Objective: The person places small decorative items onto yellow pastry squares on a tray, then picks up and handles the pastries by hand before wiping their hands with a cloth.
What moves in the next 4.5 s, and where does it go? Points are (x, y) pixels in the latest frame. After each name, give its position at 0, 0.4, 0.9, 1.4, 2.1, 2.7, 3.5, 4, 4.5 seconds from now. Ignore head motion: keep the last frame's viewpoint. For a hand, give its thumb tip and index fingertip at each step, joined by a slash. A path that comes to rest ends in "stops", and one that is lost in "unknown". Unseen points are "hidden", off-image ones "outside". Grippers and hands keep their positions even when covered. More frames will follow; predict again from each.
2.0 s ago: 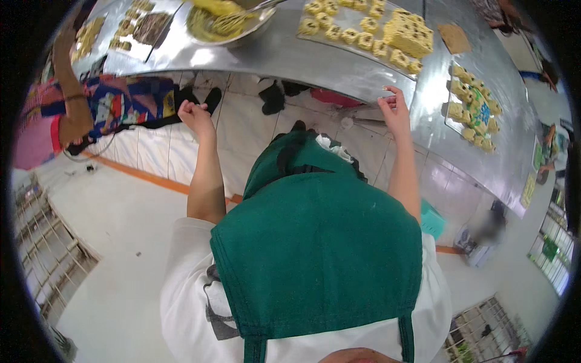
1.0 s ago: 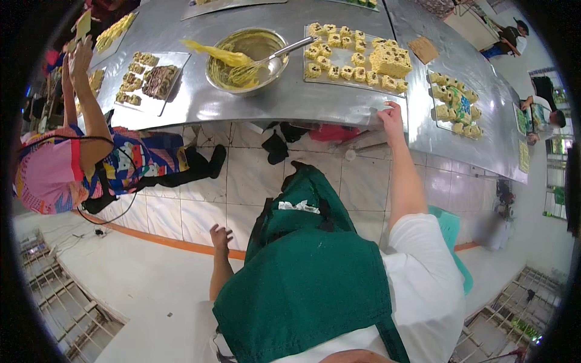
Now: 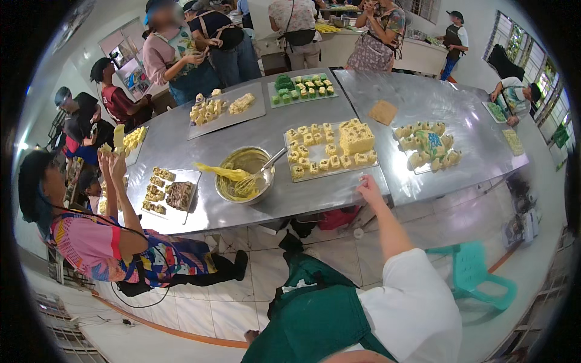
left hand: (255, 328)/(247, 326) (254, 322)/(247, 320) (251, 310)/(244, 307) (251, 309)/(245, 306) (245, 305)/(238, 303) (228, 250)/(218, 243) (223, 212)/(215, 209) (228, 208)/(218, 208) (232, 212)/(218, 210)
right hand: (357, 188)/(361, 179) (361, 188)/(365, 179) (358, 188)/(361, 180) (357, 188)/(360, 181) (357, 187)/(360, 180) (357, 190)/(360, 183) (362, 188)/(363, 181) (361, 174)/(361, 168) (325, 146)/(313, 143)

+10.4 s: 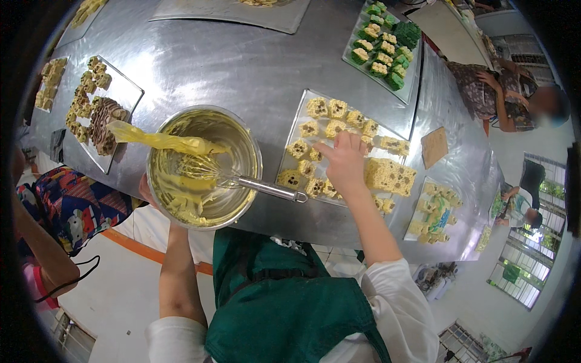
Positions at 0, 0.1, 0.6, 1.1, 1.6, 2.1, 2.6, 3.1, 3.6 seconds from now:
steel mixing bowl of yellow frosting with whisk and piping bag: (204, 167) (205, 167) (207, 165) (210, 165) (211, 164) (216, 162) stops
small yellow frosted pastry square: (298, 149) (298, 149) (298, 149) (298, 149) (298, 149) (299, 148) (318, 155) (332, 162) (339, 161)
right hand: (336, 155)/(320, 147) (333, 154)/(316, 146) (338, 154)/(323, 153) (352, 159)/(337, 158) (342, 154)/(317, 146) (308, 148)/(288, 146) (320, 151)/(301, 149) (335, 152)/(314, 151) (316, 119)/(305, 118)

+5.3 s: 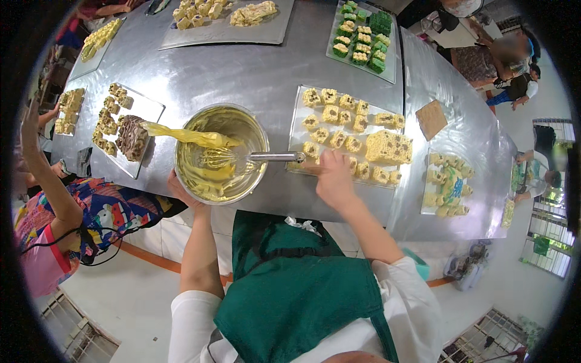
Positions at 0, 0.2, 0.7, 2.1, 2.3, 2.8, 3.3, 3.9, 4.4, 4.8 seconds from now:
steel mixing bowl of yellow frosting with whisk and piping bag: (221, 154) (220, 152) (222, 152) (220, 154) (217, 152) (214, 149) (213, 148) stops
right hand: (322, 176)/(308, 166) (317, 181)/(304, 172) (317, 174)/(313, 168) (326, 192)/(322, 185) (327, 195)/(324, 184) (321, 192)/(318, 180) (318, 190)/(316, 172) (323, 193)/(327, 177) (351, 170)/(352, 154) (347, 139)/(346, 132)

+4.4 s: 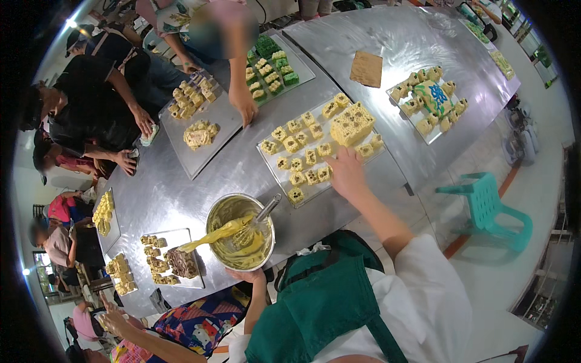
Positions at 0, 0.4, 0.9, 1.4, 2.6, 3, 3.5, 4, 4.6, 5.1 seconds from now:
steel mixing bowl of yellow frosting with whisk and piping bag: (241, 232) (241, 234) (243, 236) (246, 234) (244, 236) (242, 230) (242, 229) (233, 228) (228, 215) (232, 217)
left hand: (247, 253)/(227, 258) (248, 255)/(229, 259) (242, 260)/(229, 262) (252, 255)/(231, 258) (250, 257)/(228, 262) (244, 253)/(231, 255) (221, 260)/(223, 252) (229, 256)/(238, 248) (237, 284)/(244, 272) (234, 242)/(236, 235)
right hand: (337, 170)/(326, 159) (319, 150)/(315, 146) (311, 150)/(303, 150) (337, 146)/(331, 145) (343, 163)/(336, 158) (359, 164)/(339, 151) (382, 155)/(371, 145) (492, 273)/(494, 288) outside (518, 315)/(518, 312)

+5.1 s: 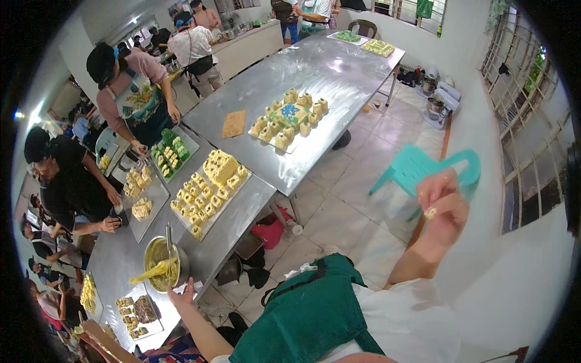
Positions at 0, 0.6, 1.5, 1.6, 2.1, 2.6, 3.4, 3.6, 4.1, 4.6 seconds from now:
steel mixing bowl of yellow frosting with whisk and piping bag: (165, 264) (197, 327) (228, 348) (222, 344) (218, 335) (217, 328) (185, 280) (180, 279) (177, 276) (182, 273)
left hand: (169, 281)/(175, 281) (215, 335)/(211, 335) (251, 356)/(244, 352) (244, 354)/(239, 349) (239, 351)/(236, 344) (238, 345)/(234, 338) (200, 294)/(201, 293) (192, 292)/(197, 291) (171, 302)/(178, 297) (154, 297)/(159, 294)
right hand: (431, 216)/(428, 213) (377, 87)/(373, 74) (298, 155)/(282, 146) (307, 167)/(289, 157) (321, 200)/(302, 188) (310, 205)/(292, 193) (259, 171)/(247, 167) (253, 169)/(241, 167) (247, 162)/(236, 160) (246, 163)/(234, 159)

